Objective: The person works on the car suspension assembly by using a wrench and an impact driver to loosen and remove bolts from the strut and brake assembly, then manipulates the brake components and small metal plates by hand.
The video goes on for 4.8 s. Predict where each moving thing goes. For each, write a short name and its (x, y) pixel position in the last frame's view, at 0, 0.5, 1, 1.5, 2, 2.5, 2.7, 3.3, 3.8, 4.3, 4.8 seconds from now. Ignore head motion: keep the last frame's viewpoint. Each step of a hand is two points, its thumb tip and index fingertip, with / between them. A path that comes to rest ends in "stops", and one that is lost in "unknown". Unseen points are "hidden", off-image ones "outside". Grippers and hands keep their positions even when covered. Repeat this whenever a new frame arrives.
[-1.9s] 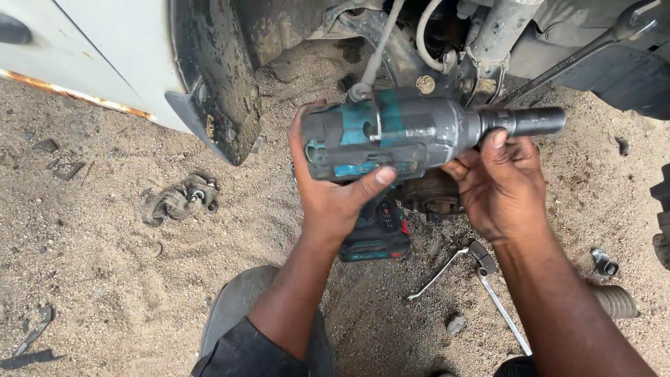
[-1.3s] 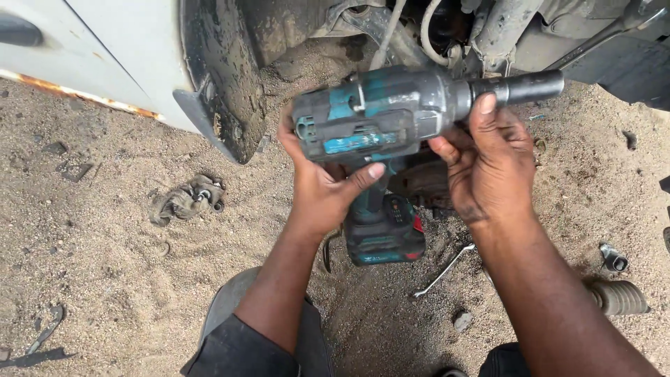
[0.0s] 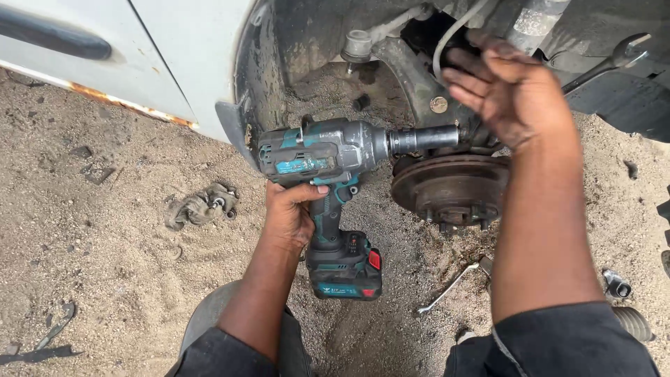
teal cordless impact wrench: (333, 173) (351, 151) (358, 152) (358, 135) (360, 144) (368, 149) (360, 149) (355, 146) (353, 141) (359, 138) (356, 135)
large combination wrench: (588, 75) (588, 75) (596, 81) (604, 76) (607, 72) (601, 77) (600, 77) (598, 83) (582, 87) (573, 93) (573, 94)
left hand: (323, 191)/(309, 152) (348, 164)/(333, 132) (360, 167)/(344, 140) (366, 148)/(338, 117) (370, 170)/(359, 144) (372, 182)/(349, 137) (375, 181)/(356, 148) (306, 145)/(341, 137) (308, 142)/(335, 134) (319, 133)/(347, 128) (310, 135)/(340, 128)
right hand: (489, 54)/(475, 43) (590, 103)/(552, 108) (540, 106)/(529, 115) (534, 109)/(524, 118) (533, 111)/(523, 122) (538, 106)/(527, 122) (530, 109)/(519, 122) (536, 111)/(526, 130) outside/(620, 75) outside/(621, 81) outside/(619, 83)

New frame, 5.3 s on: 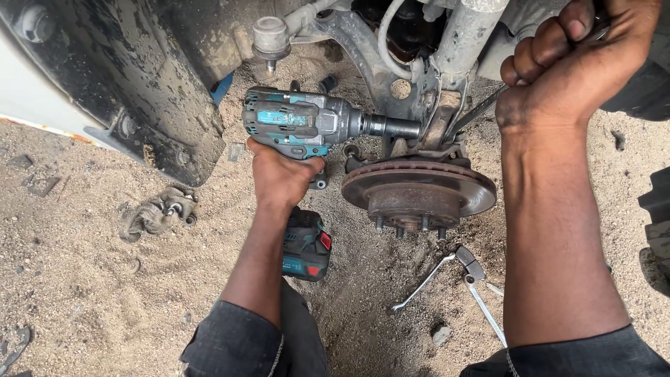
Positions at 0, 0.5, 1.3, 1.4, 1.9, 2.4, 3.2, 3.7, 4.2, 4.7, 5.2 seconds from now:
teal cordless impact wrench: (306, 131) (302, 129) (306, 126) (307, 125) (315, 120) (318, 123) (319, 121) (315, 120) (308, 120) stops
left hand: (256, 141)/(288, 130) (280, 130)/(278, 132) (324, 144)/(277, 129) (325, 147)/(274, 128) (326, 151)/(276, 124) (333, 154)/(278, 131) (336, 151)/(263, 126) (331, 150)/(258, 123) (326, 152)/(257, 120) (326, 149)/(260, 121) (325, 143)/(267, 116)
right hand: (652, 13)/(577, 64) (654, 11)/(574, 63) (658, 35)/(573, 69) (661, 32)/(575, 67) (633, 27)/(568, 63) (326, 250)/(341, 236) (312, 278)/(333, 244) (634, 38)/(574, 76) (606, 73)/(528, 104) (635, 47)/(563, 79) (641, 48)/(564, 87)

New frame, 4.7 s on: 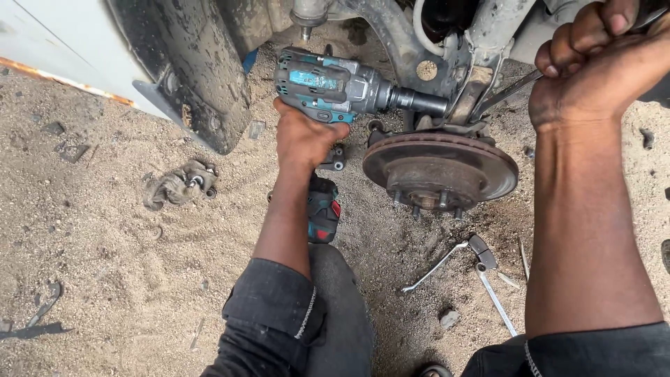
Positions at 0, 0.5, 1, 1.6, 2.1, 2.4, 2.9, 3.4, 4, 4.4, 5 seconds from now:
teal cordless impact wrench: (333, 92) (329, 93) (331, 93) (329, 87) (321, 76) (318, 77) (312, 88) (318, 99) (298, 85) (330, 65) (332, 59)
large combination wrench: (560, 61) (568, 57) (589, 65) (613, 84) (623, 52) (595, 56) (599, 80) outside (474, 62) (543, 68) (610, 74)
left hand: (348, 125)/(283, 94) (348, 118)/(290, 89) (357, 125)/(284, 86) (341, 110)/(281, 76) (349, 113)/(269, 79) (349, 109)/(269, 77) (340, 120)/(278, 94) (343, 132)/(295, 112) (324, 112)/(265, 86) (356, 102)/(287, 63) (353, 94)/(285, 55)
right hand: outside/(606, 57) outside/(607, 65) outside/(658, 29) outside outside outside outside (280, 6)/(318, 12) outside unknown

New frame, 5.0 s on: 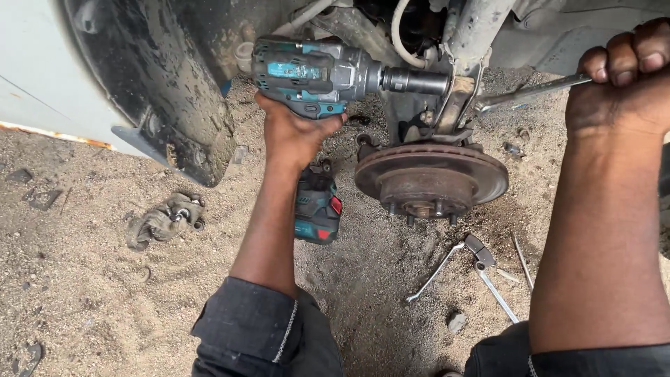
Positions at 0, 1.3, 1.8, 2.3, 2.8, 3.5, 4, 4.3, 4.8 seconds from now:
teal cordless impact wrench: (314, 86) (321, 81) stops
large combination wrench: (574, 82) (554, 71) (563, 81) (571, 83) (566, 79) (564, 82) (566, 84) (566, 86) (561, 81)
left hand: (337, 117)/(268, 85) (342, 112)/(273, 86) (338, 113)/(278, 85) (340, 113)/(283, 85) (341, 112)/(281, 83) (339, 106)/(286, 84) (343, 113)/(281, 83) stops
right hand: outside/(660, 65) outside/(633, 73) outside/(622, 91) outside/(629, 92) outside/(634, 85) outside/(632, 82) outside/(633, 87) outside/(620, 99) outside/(616, 96)

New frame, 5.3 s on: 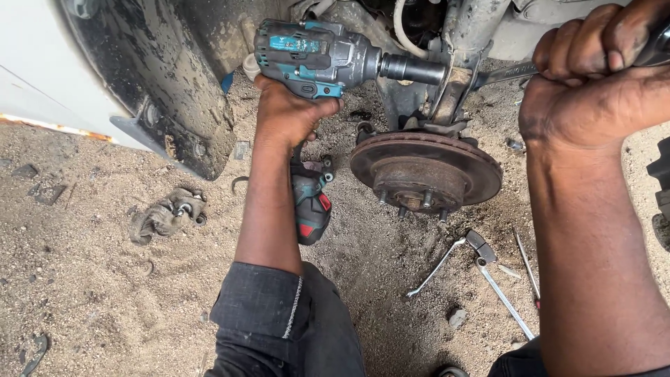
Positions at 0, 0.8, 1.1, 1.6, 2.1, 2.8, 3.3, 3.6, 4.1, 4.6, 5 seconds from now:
teal cordless impact wrench: (316, 63) (304, 115) (307, 177) (280, 196) (263, 219) stops
large combination wrench: (555, 66) (548, 55) (533, 67) hidden hidden (553, 35) (578, 30) (569, 218) (496, 317) stops
rusty brake disc and hub assembly: (425, 172) (425, 172) (425, 172) (425, 172) (425, 172) (435, 157) (434, 162) (434, 163) (441, 158) (428, 159) (412, 164)
left hand: (334, 104)/(278, 76) (321, 139)/(264, 111) (328, 176)/(315, 174) (293, 203)/(264, 196) (342, 129)/(329, 129) (390, 113)/(389, 120) (390, 112)/(386, 125) (388, 110)/(384, 125) (373, 114)/(377, 129) (339, 111)/(364, 118) (341, 96)/(363, 103)
right hand: outside/(614, 74) outside/(634, 40) outside/(612, 34) unknown

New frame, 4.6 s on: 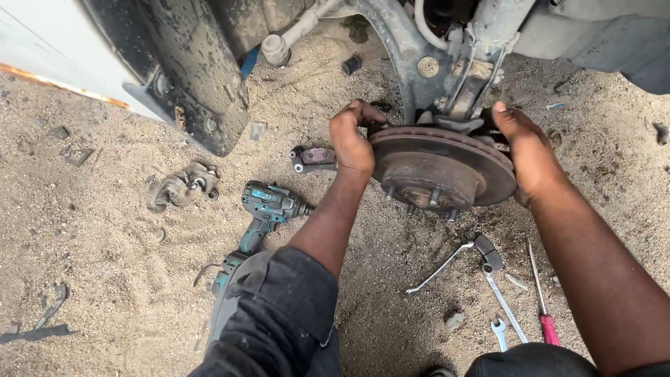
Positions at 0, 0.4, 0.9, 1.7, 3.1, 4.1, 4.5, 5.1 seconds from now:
rusty brake disc and hub assembly: (442, 170) (423, 172) (433, 176) (421, 181) (427, 192) stops
brake caliper bracket: (313, 160) (313, 160) (313, 160) (313, 160) (363, 168) (404, 201) (390, 204) (434, 196)
rusty brake pad: (318, 156) (318, 156) (318, 156) hidden (370, 187) (449, 208) (509, 286) (467, 327)
left hand: (352, 108)/(378, 117) (357, 92)/(379, 101) (393, 74)/(398, 94) (373, 103)/(378, 106) (353, 142)/(346, 131) (399, 130)/(393, 157) (386, 127)/(377, 151) (379, 120)/(415, 132)
right hand: (506, 105)/(493, 112) (491, 133)/(474, 139) (500, 170)/(506, 161) (528, 237)/(525, 228) (378, 241)/(377, 187) (441, 188)/(442, 206) (486, 232)/(492, 225) (501, 248)/(444, 208)

